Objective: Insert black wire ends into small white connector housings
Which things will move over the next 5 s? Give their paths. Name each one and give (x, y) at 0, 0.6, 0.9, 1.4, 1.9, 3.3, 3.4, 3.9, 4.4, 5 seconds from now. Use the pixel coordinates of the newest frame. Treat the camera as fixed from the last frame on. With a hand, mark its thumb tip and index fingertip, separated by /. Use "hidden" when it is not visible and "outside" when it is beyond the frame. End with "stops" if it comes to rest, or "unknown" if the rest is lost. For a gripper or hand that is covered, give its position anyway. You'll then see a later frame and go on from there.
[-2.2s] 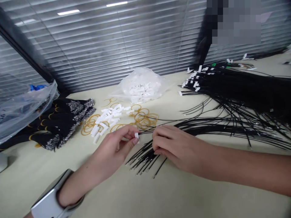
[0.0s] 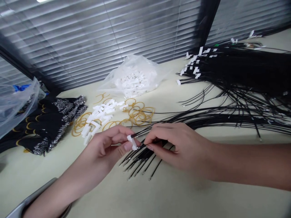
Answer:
small white connector housing: (132, 143) (138, 144) (140, 145) (132, 135) (129, 134) (132, 140) (133, 141) (134, 141) (138, 144) (126, 132)
black wire with metal tip: hidden hidden hidden hidden (146, 153) (143, 143) (144, 142) (144, 143) (145, 144) (139, 133)
left hand: (136, 143)/(136, 138) (140, 144)/(143, 139) (141, 147)/(143, 142) (134, 138)/(138, 132) (132, 135)/(132, 129) (136, 141)/(136, 137) (136, 141)/(136, 137) (136, 143)/(137, 140) (140, 147)/(143, 142) (130, 141)/(134, 123)
right hand: (152, 144)/(149, 149) (155, 144)/(146, 141) (156, 145)/(153, 152) (155, 140)/(145, 144) (151, 145)/(154, 149) (153, 138)/(154, 145) (152, 138)/(154, 145) (152, 139)/(155, 146) (151, 141)/(153, 149) (152, 146)/(148, 149)

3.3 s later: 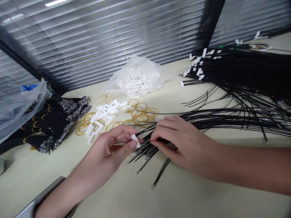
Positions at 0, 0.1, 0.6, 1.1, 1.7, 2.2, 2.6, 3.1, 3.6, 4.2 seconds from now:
small white connector housing: (135, 140) (136, 141) (137, 142) (141, 144) (130, 132) (125, 129) (127, 132) (129, 134) (133, 139) (134, 140)
black wire with metal tip: (146, 143) (147, 143) (147, 144) (148, 145) (142, 133) hidden hidden hidden hidden hidden
black wire with metal tip: hidden hidden hidden hidden hidden hidden (150, 152) (148, 143) (146, 139) (147, 143)
left hand: (139, 141)/(139, 138) (139, 141)/(139, 138) (140, 143)/(141, 140) (143, 147)/(146, 142) (134, 141)/(137, 123) (130, 129)/(130, 133) (131, 134)/(132, 136) (131, 136)/(134, 135) (138, 140)/(137, 142) (138, 141)/(141, 139)
right hand: (156, 139)/(157, 145) (156, 139)/(157, 146) (155, 139)/(158, 146) (154, 142)/(156, 149) (155, 147)/(151, 149) (154, 147)/(152, 148) (160, 144)/(161, 150) (154, 139)/(157, 146) (158, 135)/(156, 142) (156, 138)/(156, 146)

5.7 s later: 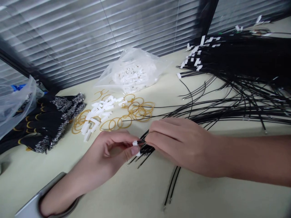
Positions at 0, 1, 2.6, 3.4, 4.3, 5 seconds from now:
small white connector housing: (136, 147) (135, 143) (136, 140) (130, 138) (131, 142) (135, 148)
black wire with metal tip: hidden hidden hidden (141, 138) (142, 143) (142, 147)
left hand: (142, 148)/(148, 148) (139, 144)/(144, 143) (138, 141)/(141, 142) (135, 139)/(136, 141) (135, 142)/(138, 144) (139, 146)/(142, 152)
right hand: (154, 139)/(152, 146) (155, 139)/(149, 145) (172, 155)/(171, 155) (150, 132)/(152, 137) (150, 138)/(153, 145) (149, 144)/(153, 148)

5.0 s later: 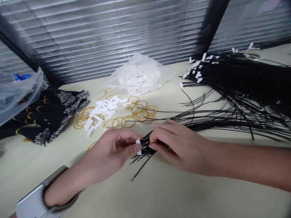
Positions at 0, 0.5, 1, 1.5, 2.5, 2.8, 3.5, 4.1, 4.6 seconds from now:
small white connector housing: (139, 147) (139, 149) (138, 149) (131, 135) (132, 133) (133, 133) (135, 131) stops
black wire with metal tip: hidden hidden hidden (146, 156) (149, 138) (148, 136) (147, 135) (148, 135) (148, 138)
left hand: (143, 145)/(145, 151) (144, 146)/(143, 155) (142, 146)/(142, 154) (137, 133)/(137, 134) (137, 131)/(135, 133) (138, 131)/(136, 131) (141, 130)/(140, 127) (142, 131)/(139, 127) (142, 133)/(143, 128)
right hand: (153, 143)/(156, 148) (155, 146)/(155, 151) (151, 149)/(152, 150) (151, 160)/(157, 159) (155, 136)/(154, 143) (153, 133)/(151, 138) (158, 136)/(148, 135) (158, 135)/(155, 134) (158, 137)/(149, 133)

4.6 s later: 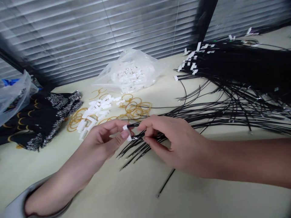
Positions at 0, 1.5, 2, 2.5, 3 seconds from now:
small white connector housing: (127, 133) (131, 138) (133, 139) (132, 136) (130, 138)
black wire with metal tip: (139, 137) (139, 143) (140, 141) (140, 141) (138, 145)
left hand: (133, 132)/(135, 127) (137, 136)/(137, 134) (138, 138)/(144, 136) (136, 135)/(137, 137) (133, 137)/(133, 142)
right hand: (150, 135)/(140, 132) (151, 146)/(134, 143) (151, 142)/(134, 139) (149, 135)/(148, 137) (148, 143)/(147, 145)

